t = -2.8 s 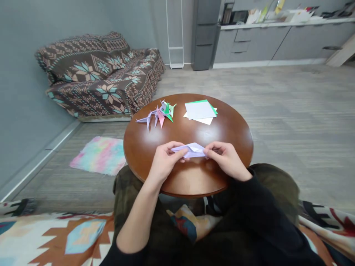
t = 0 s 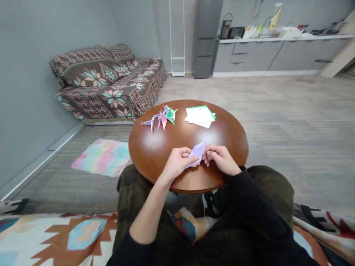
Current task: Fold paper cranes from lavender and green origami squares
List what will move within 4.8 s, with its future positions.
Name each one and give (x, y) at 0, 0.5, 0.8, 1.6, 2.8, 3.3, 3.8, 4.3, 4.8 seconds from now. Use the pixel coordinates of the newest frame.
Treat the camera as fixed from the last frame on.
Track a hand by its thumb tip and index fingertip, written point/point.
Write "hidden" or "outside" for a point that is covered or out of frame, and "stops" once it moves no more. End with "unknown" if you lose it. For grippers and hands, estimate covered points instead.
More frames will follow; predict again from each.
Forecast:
partly folded lavender origami paper: (197, 154) (204, 147) (200, 147) (200, 158) (201, 160) (200, 157) (197, 156) (195, 163) (200, 171)
left hand: (202, 159)/(198, 158) (201, 155)/(198, 155) (192, 150)/(190, 154) (191, 149)/(186, 155) (195, 159)/(192, 156) (196, 152)/(189, 143) (191, 148)/(192, 147) (193, 151)/(192, 152) (203, 157)/(203, 159)
right hand: (204, 153)/(203, 158) (203, 151)/(205, 156) (213, 146)/(210, 151) (199, 155)/(200, 163) (201, 161)/(202, 162) (197, 157)/(202, 154) (194, 156)/(201, 152) (194, 155)/(197, 153) (200, 151)/(201, 157)

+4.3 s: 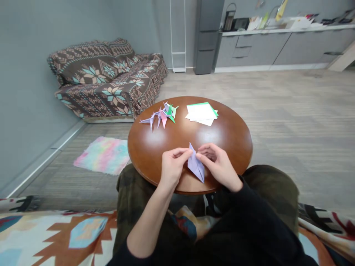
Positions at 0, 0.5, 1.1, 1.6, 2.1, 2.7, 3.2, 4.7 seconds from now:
partly folded lavender origami paper: (196, 164) (201, 173) (201, 173) (197, 175) (197, 174) (199, 176) (198, 175) (196, 178)
left hand: (195, 151)/(193, 152) (205, 158)/(205, 160) (203, 155)/(203, 158) (202, 156)/(202, 161) (203, 156)/(203, 161) (203, 155)/(203, 160) (203, 155)/(203, 159) (205, 159)/(203, 162)
right hand: (195, 156)/(199, 154) (202, 152)/(203, 157) (201, 151)/(202, 156) (201, 156)/(202, 157) (201, 156)/(202, 158) (201, 154)/(203, 158) (202, 153)/(203, 156) (201, 157)/(203, 160)

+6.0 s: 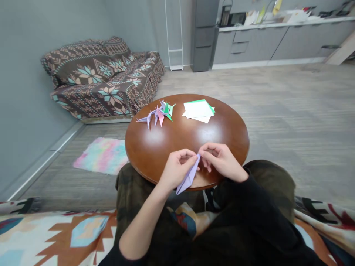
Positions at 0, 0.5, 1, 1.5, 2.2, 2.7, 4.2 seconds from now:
partly folded lavender origami paper: (189, 176) (188, 135) (185, 134) (186, 136) (183, 137) (184, 138) (175, 136)
left hand: (202, 157)/(200, 161) (190, 145)/(166, 134) (186, 133)/(185, 132) (189, 137)/(187, 136) (185, 136)/(184, 137) (187, 137)/(187, 139) (178, 134)/(161, 135)
right hand: (198, 152)/(199, 158) (209, 136)/(209, 141) (199, 147)/(199, 151) (197, 148)/(196, 152) (198, 148)/(197, 156) (197, 149)/(194, 154) (195, 148)/(199, 155)

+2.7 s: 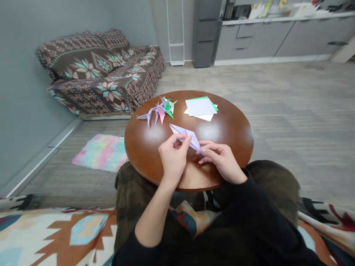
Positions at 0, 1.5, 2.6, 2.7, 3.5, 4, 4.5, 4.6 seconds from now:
partly folded lavender origami paper: (187, 137) (177, 135) (184, 137) (172, 134) (186, 141) (194, 138) (192, 143) (194, 141)
left hand: (190, 137)/(189, 138) (180, 134)/(163, 134) (194, 141)/(189, 138) (185, 136)/(179, 134) (197, 146)/(192, 144) (200, 148)/(193, 132) (195, 147)/(192, 148) (195, 145)/(192, 146)
right hand: (201, 149)/(198, 155) (199, 148)/(202, 156) (200, 152)/(201, 154) (201, 154)/(202, 154) (198, 150)/(199, 146) (212, 147)/(208, 146) (202, 153)/(204, 149) (203, 149)/(205, 149)

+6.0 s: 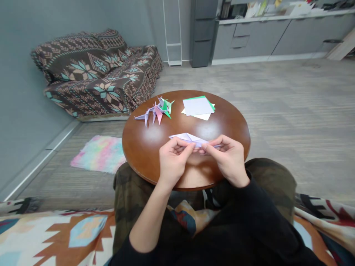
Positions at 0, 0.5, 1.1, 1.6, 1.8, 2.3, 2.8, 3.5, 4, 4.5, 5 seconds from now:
partly folded lavender origami paper: (192, 141) (187, 137) (195, 155) (193, 164) (193, 164) (195, 163) (196, 168) (195, 161) (195, 160) (195, 156) (190, 165)
left hand: (196, 144)/(191, 148) (188, 138)/(166, 121) (201, 159)/(202, 153) (205, 158)/(205, 163) (205, 158)/(204, 164) (206, 156)/(205, 163) (210, 157)/(209, 165) (192, 145)/(192, 145) (184, 141)/(185, 141) (197, 148)/(194, 155) (199, 157)/(197, 161)
right hand: (202, 145)/(210, 148) (199, 145)/(206, 145) (203, 154)/(206, 145) (202, 149)/(202, 155) (200, 149)/(202, 155) (202, 143)/(205, 155) (204, 142)/(207, 151) (195, 154)/(196, 158) (194, 155)/(195, 157) (194, 151)/(196, 155) (198, 149)/(195, 143)

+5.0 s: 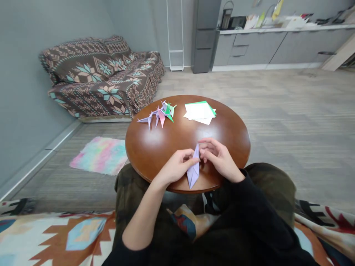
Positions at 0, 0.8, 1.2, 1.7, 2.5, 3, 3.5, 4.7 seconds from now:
partly folded lavender origami paper: (194, 167) (186, 144) (190, 147) (189, 148) (188, 143) (188, 145) (190, 143) (196, 156)
left hand: (202, 159)/(200, 164) (189, 146)/(188, 145) (193, 149)/(192, 150) (191, 147)/(186, 146) (187, 146)/(185, 148) (187, 145)/(178, 144) (185, 142)/(187, 145) (200, 152)/(197, 161)
right hand: (201, 151)/(198, 146) (197, 151)/(199, 149) (199, 153)/(200, 152) (206, 149)/(206, 151) (199, 154)/(202, 154) (198, 155)/(205, 149) (190, 157)/(195, 158) (202, 157)/(204, 160)

